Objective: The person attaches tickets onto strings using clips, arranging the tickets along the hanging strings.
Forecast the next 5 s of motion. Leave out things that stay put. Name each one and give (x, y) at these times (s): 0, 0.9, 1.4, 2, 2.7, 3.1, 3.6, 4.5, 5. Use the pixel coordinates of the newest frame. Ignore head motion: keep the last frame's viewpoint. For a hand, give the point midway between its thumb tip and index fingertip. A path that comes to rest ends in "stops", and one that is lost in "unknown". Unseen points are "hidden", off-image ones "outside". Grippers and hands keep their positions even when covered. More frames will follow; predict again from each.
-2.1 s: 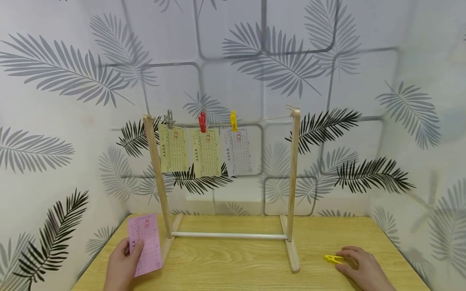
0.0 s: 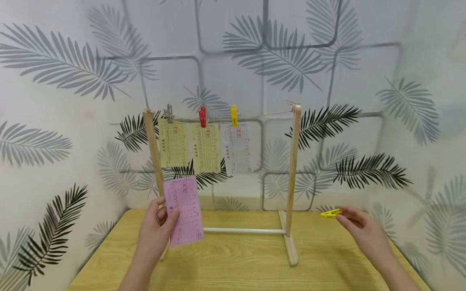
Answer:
pink paper ticket: (183, 212) (234, 196) (247, 187) (255, 172) (263, 161) (266, 157) (269, 157) (272, 153) (272, 153)
yellow plastic clip: (331, 213) (319, 169) (306, 133) (280, 106) (267, 104) (265, 105) (267, 106) (270, 114) (271, 115)
left hand: (183, 199) (228, 184) (242, 175) (247, 162) (253, 151) (256, 148) (258, 147) (260, 144) (261, 144)
right hand: (330, 206) (317, 164) (304, 133) (279, 106) (267, 102) (264, 102) (264, 102) (267, 109) (268, 110)

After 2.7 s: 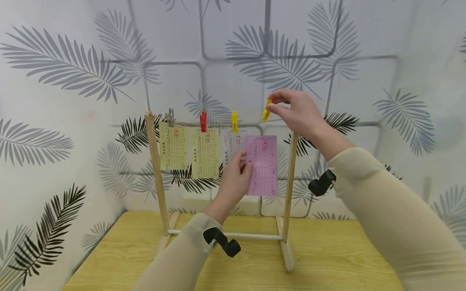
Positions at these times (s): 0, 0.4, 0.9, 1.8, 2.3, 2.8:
pink paper ticket: (261, 166) (264, 162) (267, 162) (271, 158) (271, 158) hidden
yellow plastic clip: (267, 110) (265, 111) (267, 112) (269, 119) (270, 120) hidden
left hand: (252, 156) (255, 153) (257, 152) (260, 149) (260, 149) unknown

